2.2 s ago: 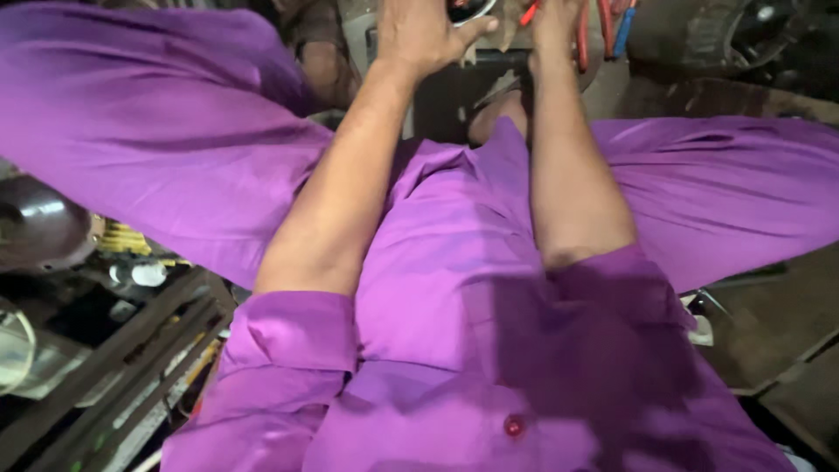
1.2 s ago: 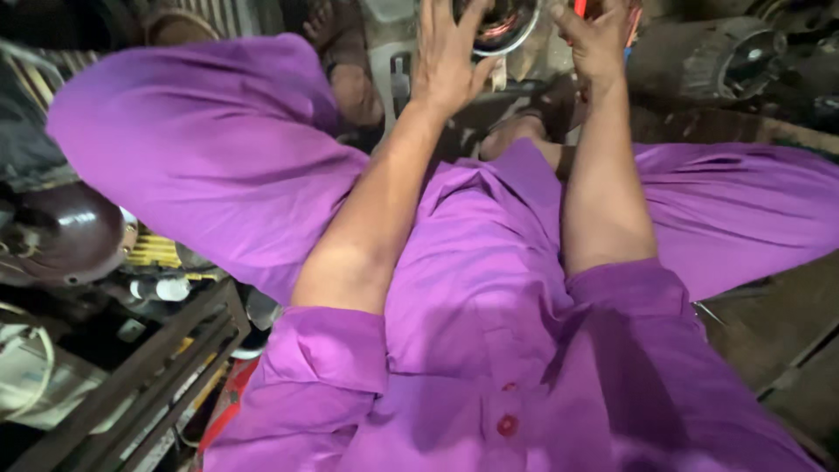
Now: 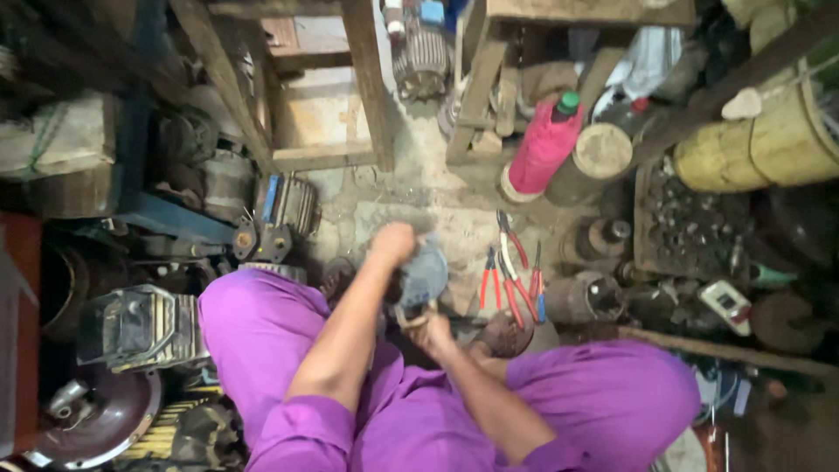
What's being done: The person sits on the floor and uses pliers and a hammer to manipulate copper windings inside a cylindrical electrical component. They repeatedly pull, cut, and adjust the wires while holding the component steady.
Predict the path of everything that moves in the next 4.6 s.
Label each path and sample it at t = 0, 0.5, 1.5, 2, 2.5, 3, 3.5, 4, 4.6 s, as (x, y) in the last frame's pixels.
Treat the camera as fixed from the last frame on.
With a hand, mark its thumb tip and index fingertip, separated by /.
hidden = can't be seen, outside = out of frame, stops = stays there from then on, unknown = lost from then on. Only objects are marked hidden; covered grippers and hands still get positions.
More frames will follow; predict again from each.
cylindrical motor stator with copper windings: (419, 275) (425, 260) (424, 271) (428, 261) stops
pliers with red and white handles: (510, 244) (510, 244) (510, 244) (499, 231) (485, 243) (485, 229) (523, 190) (455, 292) (454, 280)
left hand: (418, 237)/(411, 238) (411, 225)/(392, 223) unknown
right hand: (415, 297)/(416, 299) (427, 288)/(441, 280) (438, 289)/(452, 282) (505, 252)/(519, 248) (499, 261)/(515, 246) (503, 220)/(501, 230) (562, 192)/(549, 165) (505, 314)/(472, 290) (499, 307)/(472, 286)

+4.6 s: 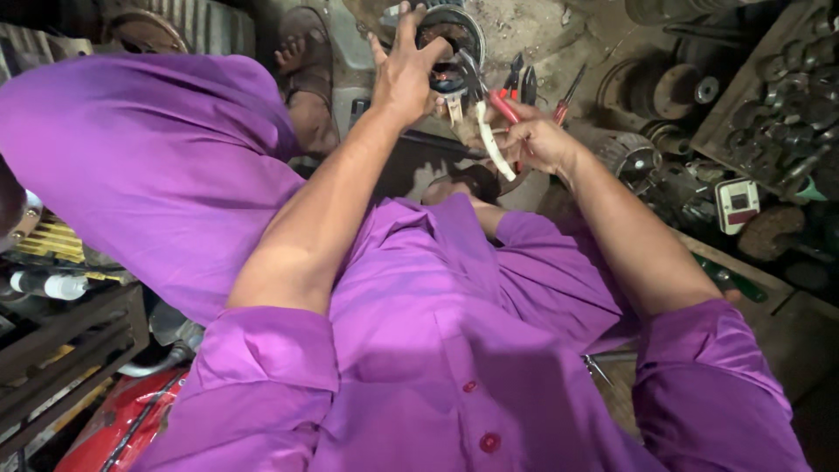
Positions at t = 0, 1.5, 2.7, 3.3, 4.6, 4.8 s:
cylindrical motor stator with copper windings: (448, 50) (439, 76) (432, 77) (429, 82) (427, 68) (431, 68)
pliers with red and white handles: (490, 115) (473, 121) (468, 123) (462, 123) (435, 131) (445, 128)
left hand: (435, 99)/(447, 51) (461, 25)/(415, 34) (450, 27)/(408, 35) (446, 28)/(402, 34) (441, 10)/(400, 26) (447, 8)/(405, 25)
right hand: (509, 145)/(483, 106) (482, 161)/(493, 144) (478, 150)/(496, 140) (469, 149)/(487, 143) (435, 161)/(438, 145) (437, 161)/(439, 147)

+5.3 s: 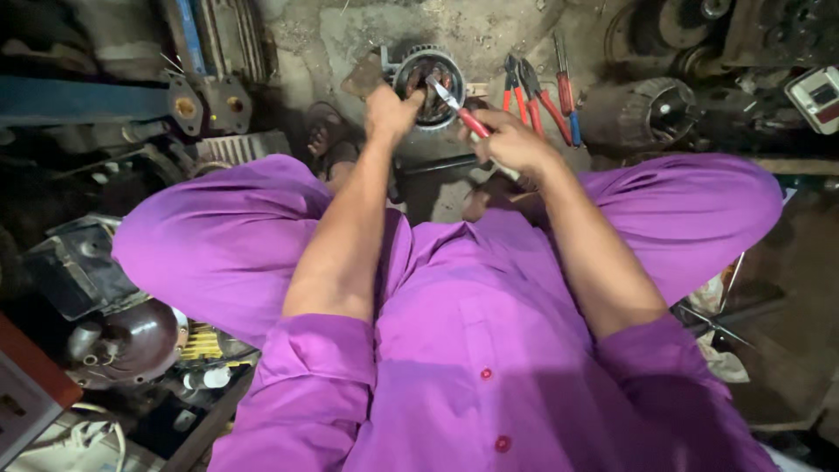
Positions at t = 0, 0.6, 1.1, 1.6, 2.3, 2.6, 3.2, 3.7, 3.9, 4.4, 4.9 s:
cylindrical motor stator with copper windings: (427, 89) (434, 90) (437, 93) (435, 107) (430, 96) (427, 94) (425, 120) (422, 117) (423, 132) (428, 93) (430, 124)
pliers with red and white handles: (467, 118) (469, 135) (468, 140) (472, 148) (466, 139) (462, 139) (465, 160) (454, 162) (462, 174) (462, 136) (467, 166)
left hand: (425, 89)/(394, 86) (398, 33)/(372, 36) (403, 51)/(388, 62) (400, 68)/(387, 83) (396, 53)/(378, 63) (392, 52)/(377, 55) (387, 87)/(377, 88) (386, 80)/(380, 90) (387, 97)/(379, 102) (395, 52)/(385, 66) (391, 87)/(381, 91)
right hand: (480, 155)/(465, 126) (469, 175)/(470, 138) (486, 171)/(483, 144) (499, 171)/(485, 151) (476, 160)/(487, 148) (486, 166)/(493, 157) (481, 176)/(476, 163) (472, 181)/(480, 174) (470, 192)/(474, 177) (476, 157)/(479, 147) (482, 177)/(487, 169)

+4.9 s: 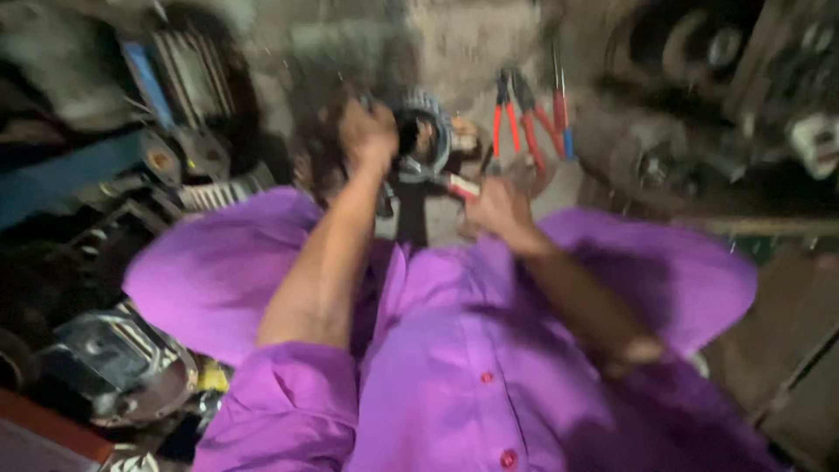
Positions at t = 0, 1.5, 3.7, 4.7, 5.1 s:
cylindrical motor stator with copper windings: (418, 136) (336, 139) (360, 120) (377, 113) (390, 96)
pliers with red and white handles: (456, 185) hidden hidden (442, 197) (442, 197)
left hand: (375, 99)/(365, 100) (255, 148)/(257, 157) (380, 119)/(356, 109) (349, 102)/(333, 95) (333, 78)/(324, 85)
right hand: (470, 198)/(476, 187) (392, 112)/(374, 78) (688, 268)/(696, 237) (588, 288)/(600, 284) (600, 295)/(609, 291)

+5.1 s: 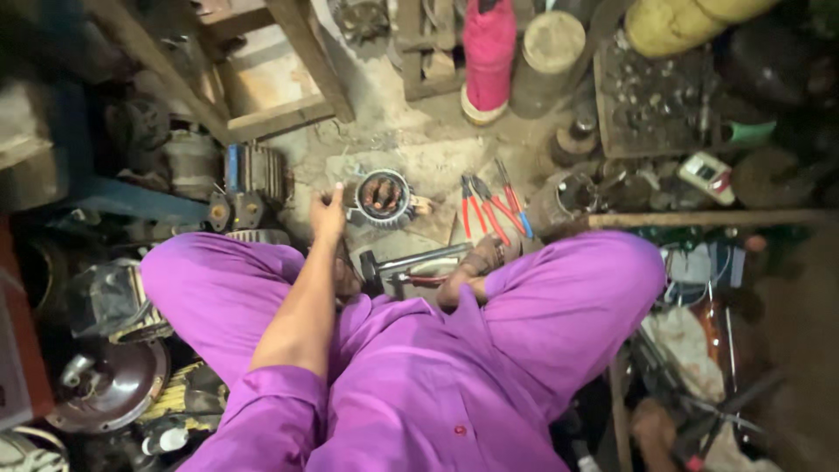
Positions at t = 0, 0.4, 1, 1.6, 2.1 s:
cylindrical motor stator with copper windings: (381, 197) (390, 193) (401, 193) (377, 184) (372, 184)
ribbed metal rod: hidden hidden hidden (444, 212) (426, 137)
left hand: (341, 179)/(336, 190) (343, 178)/(339, 192) (372, 176)/(351, 193) (359, 177)/(355, 198) (354, 180)/(346, 198)
right hand: (625, 411)/(636, 409) (749, 351)/(763, 354) (459, 200)/(458, 204) (427, 188)/(432, 194) (430, 167)/(432, 174)

